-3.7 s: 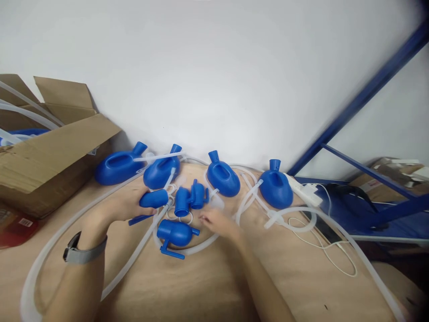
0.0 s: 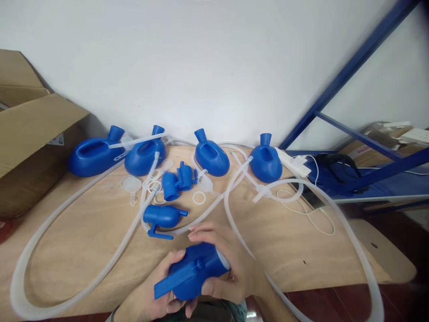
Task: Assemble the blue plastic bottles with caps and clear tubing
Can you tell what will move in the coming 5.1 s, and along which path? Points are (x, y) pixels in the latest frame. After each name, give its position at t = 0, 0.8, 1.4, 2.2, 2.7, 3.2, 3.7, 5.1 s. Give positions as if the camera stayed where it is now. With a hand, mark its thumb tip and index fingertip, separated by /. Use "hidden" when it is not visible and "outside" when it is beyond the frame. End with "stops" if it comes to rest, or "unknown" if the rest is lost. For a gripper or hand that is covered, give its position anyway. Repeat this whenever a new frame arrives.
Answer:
blue funnel cup with handle: (194, 271) (256, 220) (239, 213) (255, 214) stops
blue funnel cup with handle: (162, 216) (168, 218) (159, 216) (172, 221) (186, 235) (184, 244) (193, 254) (181, 225)
white sealing ring: (223, 259) (277, 224) (274, 221) (270, 217) stops
white sealing ring: (199, 198) (199, 198) (199, 198) (193, 208) (211, 217) (210, 225) (219, 241) hidden
right hand: (199, 299)/(188, 239) (269, 211)/(267, 212) (235, 202)/(233, 199) (198, 211)/(187, 195) (214, 224)/(205, 211) (198, 242)/(192, 214) (219, 213)/(191, 226) (199, 202)/(182, 193)

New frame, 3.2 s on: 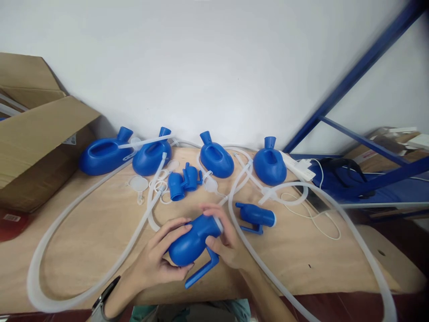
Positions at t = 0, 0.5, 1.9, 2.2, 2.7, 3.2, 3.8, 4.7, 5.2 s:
blue funnel cup with handle: (193, 241) (201, 249) (193, 226) (181, 216) (180, 210) (202, 174) (216, 163) (213, 164) (216, 162)
white sealing ring: (219, 224) (228, 239) hidden (194, 204) (193, 200) (216, 164) hidden hidden hidden
translucent cap with tether: (210, 185) (210, 185) (210, 185) (210, 185) (212, 183) (225, 159) (234, 162) (236, 162) (240, 163)
left hand: (191, 258)/(192, 226) (192, 275)/(201, 247) (183, 211)/(185, 211) (183, 221)/(179, 202) (175, 218)/(179, 199) (192, 192)/(196, 165) (204, 185)/(214, 168) (204, 173)/(209, 175) (204, 176)/(202, 191)
right hand: (207, 239)/(201, 213) (228, 212)/(200, 224) (207, 202)/(190, 192) (209, 193)/(208, 178) (211, 184)/(210, 181) (222, 157)/(214, 148) (235, 154)/(228, 152) (255, 169)/(229, 136) (248, 202)/(224, 147)

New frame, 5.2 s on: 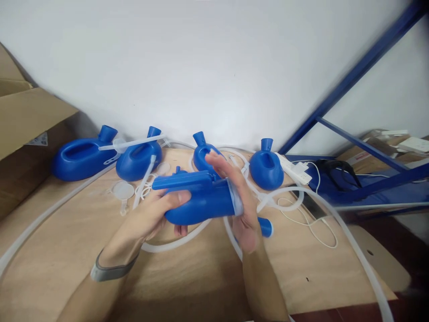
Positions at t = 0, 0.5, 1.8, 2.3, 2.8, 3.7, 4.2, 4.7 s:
blue funnel cup with handle: (199, 200) (209, 212) (181, 172) (179, 174) (176, 170) (190, 176) (189, 191) (177, 215)
translucent cap with tether: (236, 197) (241, 189) (206, 148) (205, 148) (203, 143) (214, 156) (190, 168) (185, 193)
left hand: (191, 192)/(191, 208) (210, 228)/(208, 185) (192, 183)/(183, 152) (193, 184)/(184, 156) (184, 184)/(179, 158) (188, 185)/(200, 166) (198, 191)/(187, 154) (190, 200)/(185, 191)
right hand: (247, 243)/(216, 159) (267, 212)/(217, 149) (222, 178)/(218, 176) (216, 182)/(210, 177) (217, 184)/(215, 176) (211, 184)/(213, 181) (209, 175)/(207, 175) (247, 217)/(245, 202)

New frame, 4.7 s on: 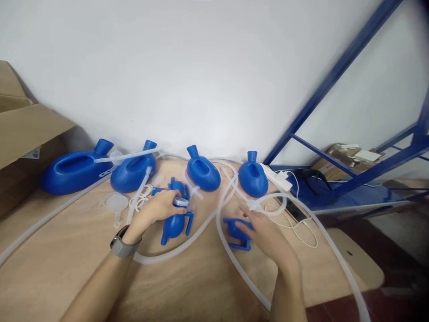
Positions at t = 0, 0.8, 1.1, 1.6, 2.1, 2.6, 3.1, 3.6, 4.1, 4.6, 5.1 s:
blue funnel cup with handle: (174, 223) (183, 228) (180, 232) stops
translucent cap with tether: (181, 203) hidden hidden hidden (197, 228) stops
clear tubing with connector cap: (339, 258) (347, 264) (345, 259) (282, 247) (264, 226) (246, 211) (247, 205) (260, 208) stops
large blue plastic bottle: (203, 173) (203, 173) (203, 173) (203, 173) (202, 173) (208, 181) (209, 192) (210, 198) stops
white sealing ring: hidden hidden hidden hidden hidden (149, 219) (149, 219) (157, 211) (166, 204) (175, 196) (185, 191)
left hand: (186, 209)/(181, 201) (193, 214)/(197, 203) (199, 204)/(202, 190) (187, 209)/(202, 191) (135, 157)/(160, 157) (143, 162)/(154, 163) (134, 189)/(126, 194) (149, 220)/(153, 223) (149, 226)/(155, 227) (176, 186)/(174, 194) (185, 181)/(189, 185)
right hand: (239, 222)/(237, 209) (264, 198)/(261, 199) (277, 189)/(270, 181) (203, 202)/(190, 198) (205, 168)/(209, 162) (216, 177)/(214, 172) (220, 187)/(213, 177) (221, 191)/(212, 183) stops

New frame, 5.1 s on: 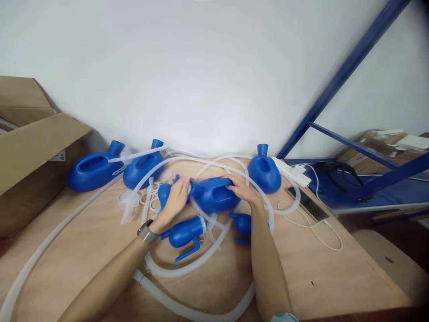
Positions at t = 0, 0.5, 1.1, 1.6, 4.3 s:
left hand: (188, 177)/(194, 182) (193, 186)/(196, 170) (189, 196)/(197, 179) (189, 193)/(195, 182) unknown

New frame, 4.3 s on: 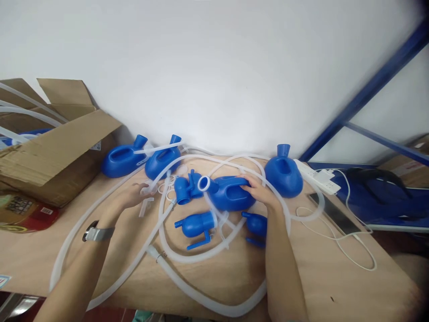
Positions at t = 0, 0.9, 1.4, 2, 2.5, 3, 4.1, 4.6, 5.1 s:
clear tubing with connector cap: (284, 207) (289, 177) (287, 187) (285, 197) (285, 208) (285, 210) stops

